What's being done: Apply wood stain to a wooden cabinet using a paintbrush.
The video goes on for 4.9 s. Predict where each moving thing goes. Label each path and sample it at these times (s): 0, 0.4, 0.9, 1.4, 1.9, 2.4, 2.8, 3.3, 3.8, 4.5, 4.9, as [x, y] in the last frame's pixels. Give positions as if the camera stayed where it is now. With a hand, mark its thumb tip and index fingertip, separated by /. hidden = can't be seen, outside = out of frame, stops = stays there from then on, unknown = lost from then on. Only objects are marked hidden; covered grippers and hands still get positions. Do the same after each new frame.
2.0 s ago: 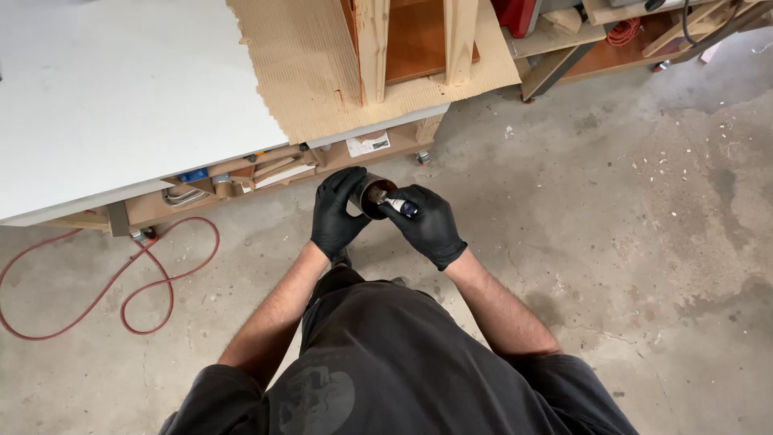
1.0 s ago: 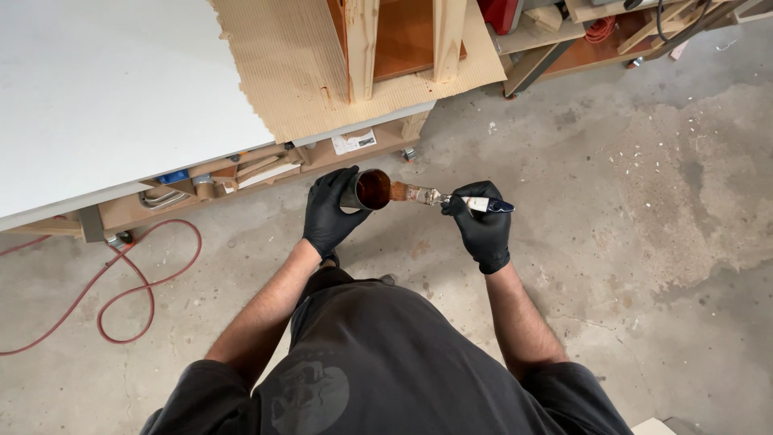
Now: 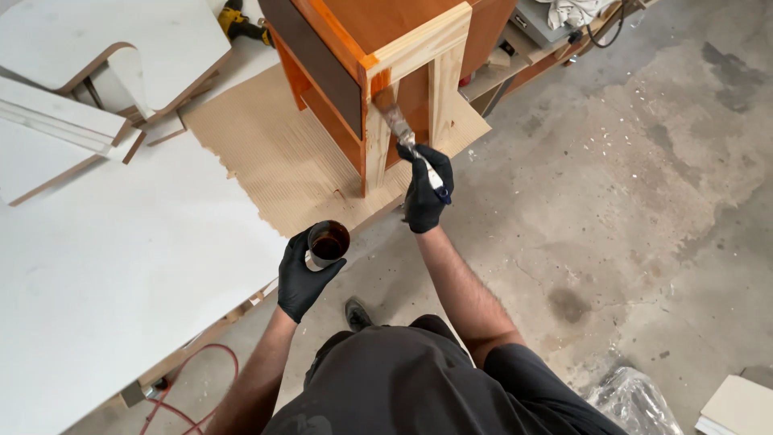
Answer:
small metal can of stain: [326, 244] [328, 229] [340, 217] [343, 213] [343, 212] [345, 209] [341, 213] [326, 207] [330, 209] [340, 201] [347, 199]
paintbrush with white and blue handle: [412, 147] [443, 117] [476, 95] [436, 106] [455, 110] [436, 118] [406, 170] [392, 165] [481, 67] [458, 76] [466, 65]
left hand: [341, 261]/[316, 230] [344, 247]/[320, 215] [359, 234]/[330, 206] [363, 229]/[333, 202] [362, 226]/[332, 201] [363, 225]/[334, 199] [358, 226]/[332, 202] [339, 225]/[317, 195] [345, 229]/[323, 193] [357, 217]/[330, 187] [364, 215]/[337, 186]
right hand: [416, 154]/[417, 147] [445, 121]/[458, 110] [464, 93]/[469, 86] [439, 98]/[440, 91] [436, 112]/[433, 105] [420, 122]/[413, 116] [409, 171]/[397, 169] [393, 164]/[382, 159] [479, 53]/[477, 56] [445, 70]/[449, 65] [454, 58]/[460, 56]

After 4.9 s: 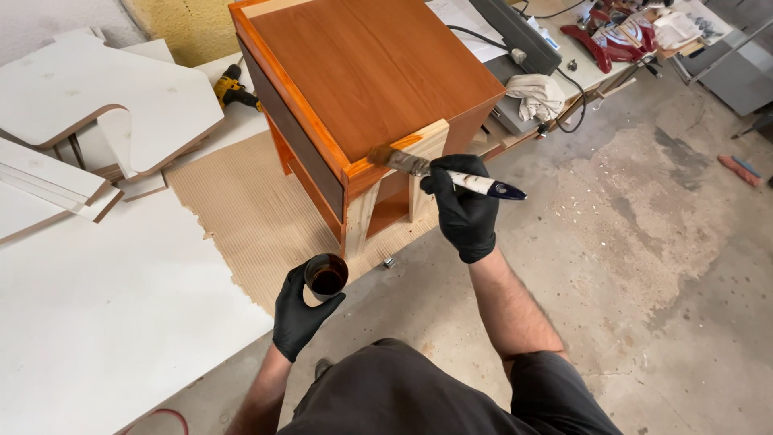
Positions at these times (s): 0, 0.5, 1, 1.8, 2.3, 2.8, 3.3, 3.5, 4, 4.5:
small metal can of stain: [325, 277] [330, 276] [334, 275] [334, 278] [335, 276] [338, 275] [341, 273] [341, 274] stops
paintbrush with white and blue handle: [444, 173] [503, 142] [457, 206] [401, 227] [468, 180] [485, 163] [492, 167] [485, 163] [439, 208] [429, 203]
left hand: [342, 294]/[316, 264] [348, 294]/[321, 263] [352, 294]/[325, 264] [352, 292]/[324, 265] [354, 293]/[326, 263] [356, 293]/[331, 262] [359, 291]/[333, 260] [358, 291]/[333, 260] [357, 292]/[331, 261] [355, 294]/[331, 266]
right hand: [434, 166]/[439, 164] [501, 131]/[499, 135] [437, 202]/[446, 193] [400, 235]/[394, 229] [464, 175]/[470, 175] [482, 161]/[476, 161] [498, 168]/[496, 166] [488, 162]/[489, 161] [429, 208]/[430, 204] [421, 217]/[420, 212]

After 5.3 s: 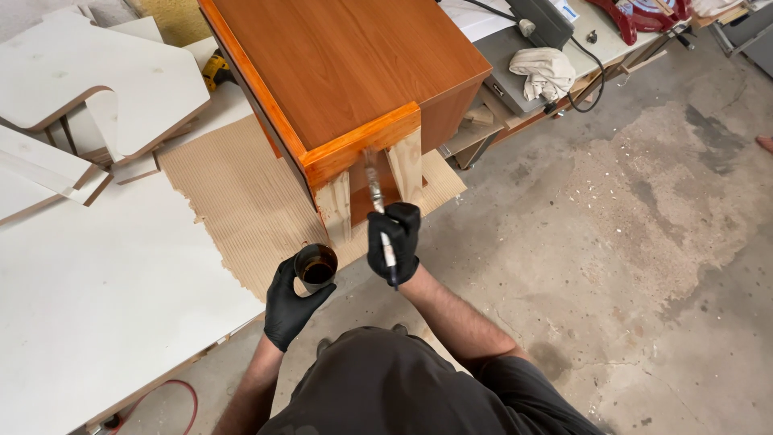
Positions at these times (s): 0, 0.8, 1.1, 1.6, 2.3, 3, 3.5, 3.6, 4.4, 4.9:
paintbrush with white and blue handle: [380, 215] [434, 180] [411, 205] [381, 200] [469, 164] [453, 168] [463, 174] [450, 171] [438, 190] [439, 209]
right hand: [371, 219]/[372, 215] [419, 196]/[414, 196] [419, 201]/[416, 201] [373, 204]/[372, 202] [464, 162]/[466, 162] [451, 166]/[453, 164] [462, 175]/[464, 171] [446, 171]/[449, 166] [442, 191]/[439, 181] [439, 206]/[438, 195]

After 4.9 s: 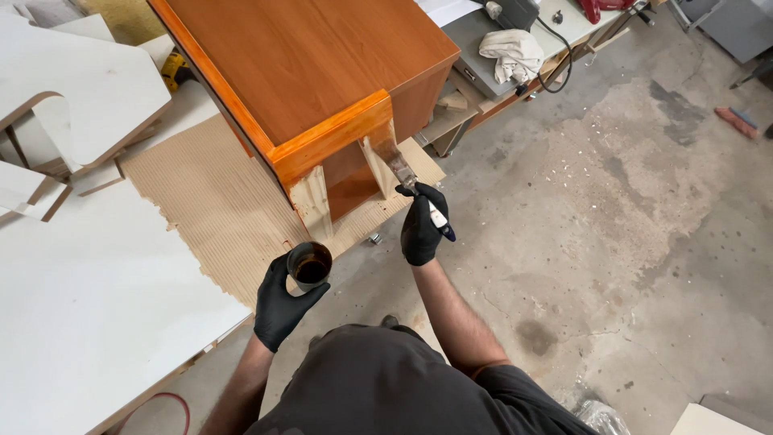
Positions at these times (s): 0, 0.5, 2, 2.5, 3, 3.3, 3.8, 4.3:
paintbrush with white and blue handle: [419, 196] [406, 182] [429, 170] [424, 185] [426, 171] [429, 165] [433, 170] [416, 194]
right hand: [419, 193]/[417, 182] [412, 193]/[410, 184] [433, 165]/[428, 158] [424, 175]/[420, 172] [429, 169]/[425, 163] [436, 165]/[430, 158] [439, 167]/[430, 161] [421, 189]/[416, 185]

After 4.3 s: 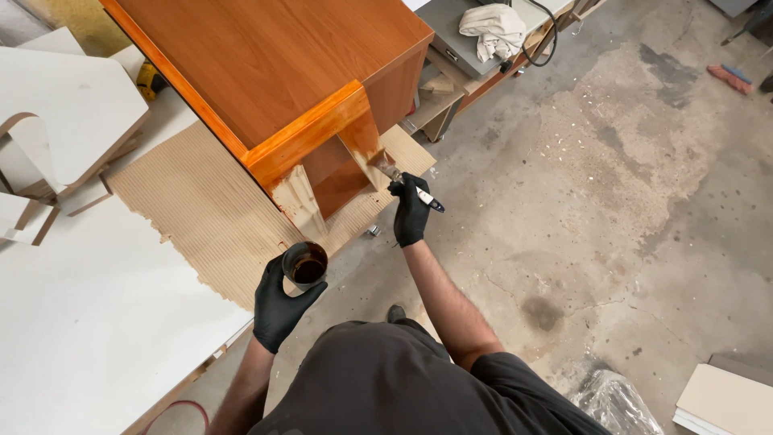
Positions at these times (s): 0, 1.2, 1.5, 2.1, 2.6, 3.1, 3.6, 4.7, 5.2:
small metal can of stain: [304, 266] [306, 267] [302, 267] [301, 264] [303, 265] [292, 272] [291, 276] [296, 267] [308, 263]
paintbrush with white and blue handle: [406, 184] [404, 166] [414, 183] [337, 225] [329, 229] [334, 223] [349, 282] [362, 252] [359, 273]
left hand: [323, 285]/[295, 255] [324, 285]/[296, 255] [321, 286]/[294, 255] [320, 282]/[291, 253] [321, 282]/[293, 254] [309, 288]/[281, 262] [301, 289]/[273, 254] [302, 281]/[274, 248] [322, 274]/[292, 246]
right hand: [410, 178]/[405, 175] [406, 160]/[401, 151] [415, 179]/[408, 175] [335, 216]/[333, 212] [352, 212]/[348, 205] [332, 241]/[332, 230] [346, 279]/[341, 267] [357, 252]/[354, 246] [370, 276]/[358, 282]

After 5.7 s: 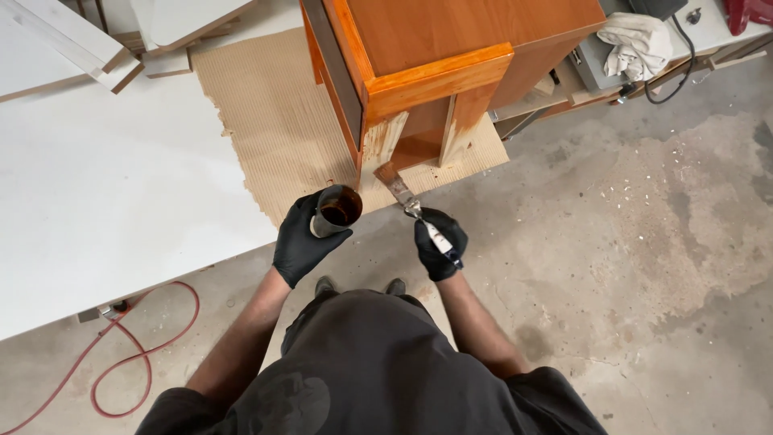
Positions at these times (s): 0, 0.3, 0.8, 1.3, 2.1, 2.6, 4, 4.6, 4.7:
small metal can of stain: [336, 210] [324, 214] [312, 220] [297, 239] [307, 277] [311, 273] [314, 268] stops
paintbrush with white and blue handle: [418, 215] [397, 196] [412, 190] [383, 212] [384, 207] [402, 186] [397, 187] [390, 194] [391, 197]
left hand: [348, 233]/[327, 195] [337, 235]/[316, 202] [322, 246]/[306, 206] [309, 262]/[290, 222] [328, 295]/[298, 263] [328, 294]/[300, 262] [333, 288]/[302, 256] stops
right hand: [416, 219]/[422, 216] [393, 206]/[397, 199] [402, 182]/[406, 174] [381, 215]/[382, 208] [375, 206]/[378, 198] [398, 185]/[396, 180] [383, 181]/[381, 178] [386, 190]/[383, 185] [390, 193]/[388, 191]

